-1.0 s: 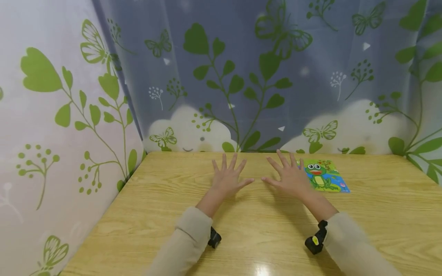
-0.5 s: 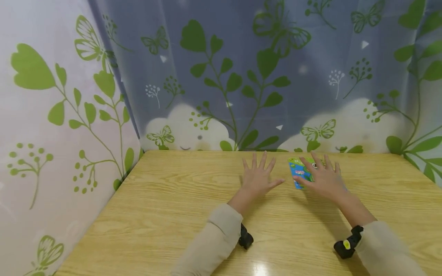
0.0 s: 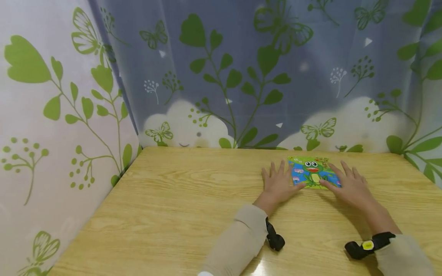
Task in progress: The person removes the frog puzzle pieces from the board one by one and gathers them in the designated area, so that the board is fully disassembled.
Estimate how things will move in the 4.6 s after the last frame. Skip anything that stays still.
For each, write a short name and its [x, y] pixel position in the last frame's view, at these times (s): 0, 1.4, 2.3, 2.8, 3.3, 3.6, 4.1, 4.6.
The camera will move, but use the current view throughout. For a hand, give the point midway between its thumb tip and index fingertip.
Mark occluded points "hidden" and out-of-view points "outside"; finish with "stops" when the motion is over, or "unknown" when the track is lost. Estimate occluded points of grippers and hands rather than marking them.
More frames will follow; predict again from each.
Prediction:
frog puzzle board: [314, 173] [303, 175] [283, 179] [273, 181] [264, 186] [260, 189] [252, 194] [248, 199]
green and blue puzzle piece with white flowers: [296, 163] [286, 164] [266, 166] [257, 169] [248, 174] [245, 177] [238, 180] [233, 185]
puzzle piece with frog eyes: [311, 163] [301, 165] [281, 168] [272, 170] [263, 175] [260, 177] [253, 182] [249, 186]
puzzle piece with apple tree: [324, 163] [316, 165] [296, 168] [287, 171] [279, 175] [276, 177] [269, 182] [265, 185]
right hand: [319, 170] [314, 181] [294, 186] [285, 190] [278, 194] [274, 197] [269, 204] [265, 209]

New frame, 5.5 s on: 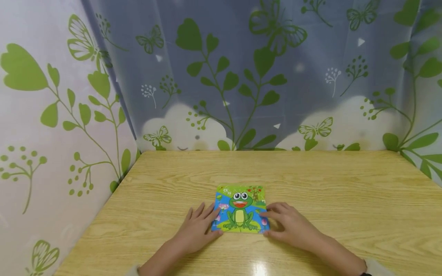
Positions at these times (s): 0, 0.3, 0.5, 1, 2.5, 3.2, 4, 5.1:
frog puzzle board: [240, 209] [238, 212] [238, 214] [235, 217] stops
left hand: [222, 214] [220, 218] [219, 219] [217, 223] unknown
right hand: [259, 218] [257, 221] [256, 222] [255, 227] [221, 195] [222, 194] [222, 195] [232, 190]

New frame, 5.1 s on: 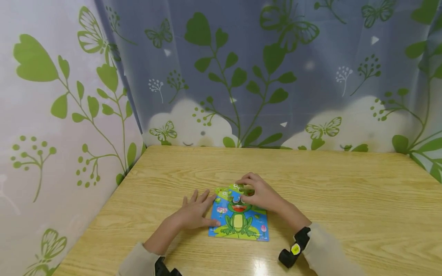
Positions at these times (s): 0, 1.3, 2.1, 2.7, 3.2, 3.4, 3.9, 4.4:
green and blue puzzle piece with white flowers: [237, 190] [276, 197] [277, 198] [276, 198] [276, 198] [276, 198] [277, 197] [278, 195]
right hand: [237, 187] [275, 191] [276, 194] [276, 195] [276, 195] [274, 194] [247, 193] [240, 193]

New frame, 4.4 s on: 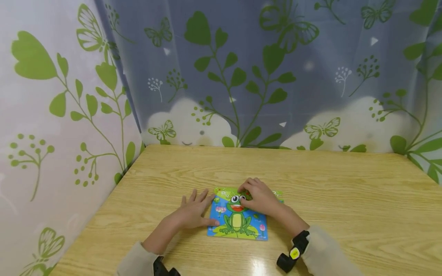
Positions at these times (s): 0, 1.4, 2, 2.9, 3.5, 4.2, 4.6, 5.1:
puzzle piece with frog eyes: [238, 197] [238, 197] [238, 197] [239, 197] [239, 196] [253, 192] [268, 192] [285, 194]
right hand: [239, 193] [239, 193] [240, 192] [239, 194] [239, 193] [254, 188] [269, 188] [285, 189]

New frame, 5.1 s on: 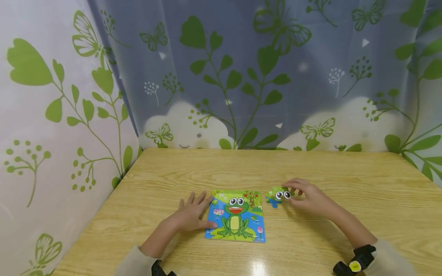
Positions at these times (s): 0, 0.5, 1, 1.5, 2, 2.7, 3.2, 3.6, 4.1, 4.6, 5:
puzzle piece with frog eyes: [282, 194] [293, 196] stops
right hand: [281, 190] [291, 192] [293, 194] [293, 194] [292, 194] [256, 194] [248, 195] stops

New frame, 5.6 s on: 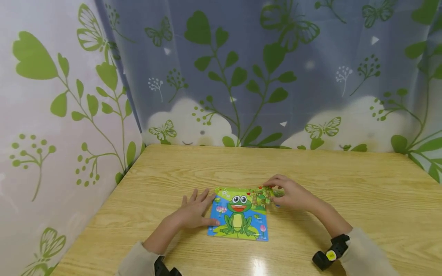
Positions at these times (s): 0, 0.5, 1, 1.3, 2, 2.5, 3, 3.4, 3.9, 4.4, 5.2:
puzzle piece with apple tree: [267, 193] [289, 192] [310, 191] [318, 193] [321, 200] stops
right hand: [264, 190] [286, 188] [305, 188] [314, 189] [316, 196] [316, 197] [303, 192] [278, 192] [247, 197] [228, 204] [227, 204]

